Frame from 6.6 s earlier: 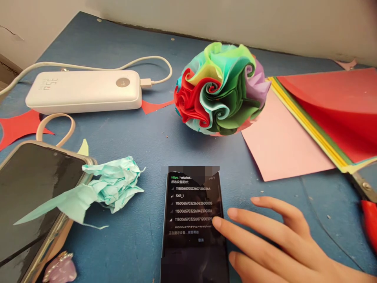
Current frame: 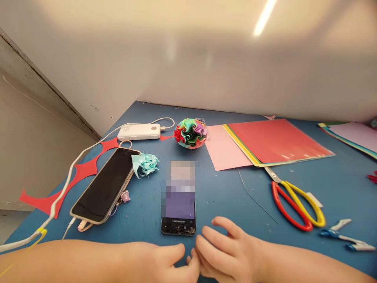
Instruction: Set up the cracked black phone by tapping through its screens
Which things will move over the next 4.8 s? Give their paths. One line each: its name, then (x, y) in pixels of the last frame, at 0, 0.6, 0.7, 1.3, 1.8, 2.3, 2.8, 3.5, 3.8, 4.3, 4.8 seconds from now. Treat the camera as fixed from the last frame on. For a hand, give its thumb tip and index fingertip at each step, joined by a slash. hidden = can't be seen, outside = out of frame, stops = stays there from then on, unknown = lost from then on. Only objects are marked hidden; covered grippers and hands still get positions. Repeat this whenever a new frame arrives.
cracked black phone: (180, 197) (180, 197) (180, 197) (180, 197) (180, 197) (180, 197) (180, 197) (180, 197) (191, 195) (206, 206) (207, 210)
left hand: (166, 282)/(179, 282) outside/(227, 278) outside/(225, 279) outside (226, 282)/outside outside outside (172, 194)/(171, 204) (189, 177)/(179, 196) (198, 202)/(204, 196) (206, 216)/(208, 208)
right hand: (204, 262)/(199, 254) (199, 236)/(198, 226) (199, 238)/(198, 229) (203, 251)/(212, 246) (210, 243)/(209, 232) (210, 259)/(210, 252) (210, 251)/(210, 248) (202, 233)/(199, 196) (218, 212)/(208, 181) (213, 244)/(209, 192) (211, 239)/(209, 201)

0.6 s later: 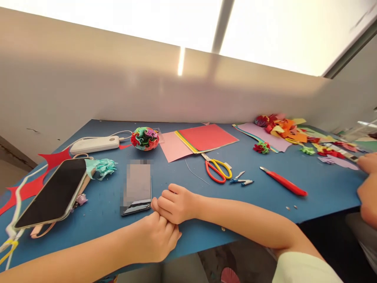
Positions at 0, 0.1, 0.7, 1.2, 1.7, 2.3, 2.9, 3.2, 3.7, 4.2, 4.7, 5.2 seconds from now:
cracked black phone: (137, 187) (137, 187) (137, 187) (137, 187) (137, 187) (137, 187) (137, 187) (146, 182) (154, 181) (154, 182) (153, 183) (155, 186)
left hand: (174, 232)/(173, 226) (176, 233)/(173, 228) (173, 248)/(171, 246) (169, 223)/(167, 235) (167, 239)/(167, 238) (168, 239)/(168, 238) (126, 179)/(127, 189) (141, 166)/(136, 186) (143, 173)/(151, 173) (149, 180)/(152, 177) (148, 175)/(150, 170) (147, 176)/(152, 174)
right hand: (154, 210)/(152, 201) (154, 211)/(152, 202) (152, 211)/(160, 206) (157, 202)/(157, 198) (158, 213)/(159, 212) (158, 210)/(161, 211) (153, 201)/(150, 177) (159, 179)/(157, 167) (154, 195)/(155, 170) (154, 195)/(154, 175) (162, 174)/(149, 177) (167, 168)/(149, 177)

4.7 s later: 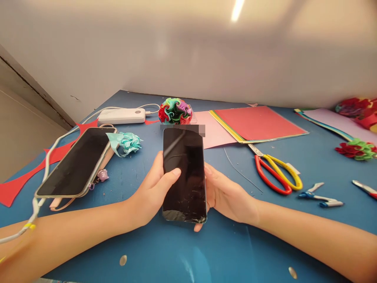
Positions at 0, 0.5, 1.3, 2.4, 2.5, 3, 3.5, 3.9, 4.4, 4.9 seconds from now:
left hand: (181, 164)/(183, 156) (180, 165)/(184, 163) (184, 176)/(185, 159) (181, 172)/(187, 160) (181, 170)/(186, 158) (186, 174)/(187, 159) (185, 171)/(187, 162) (189, 174)/(188, 165) (183, 170)/(188, 160) (182, 169)/(188, 160)
right hand: (202, 166)/(181, 166) (208, 159)/(180, 167) (190, 198)/(184, 164) (191, 187)/(185, 166) (195, 177)/(185, 164) (204, 162)/(181, 163) (199, 171)/(185, 160) (192, 183)/(185, 162) stops

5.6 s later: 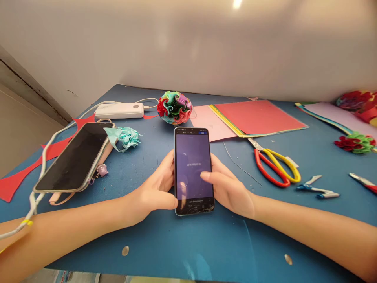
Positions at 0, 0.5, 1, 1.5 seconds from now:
left hand: (183, 204)/(195, 150) (175, 212)/(187, 148) (175, 211)/(186, 148) (182, 203)/(190, 153)
right hand: (202, 173)/(191, 154) (200, 204)/(187, 152) (200, 202)/(186, 150) (197, 191)/(187, 151)

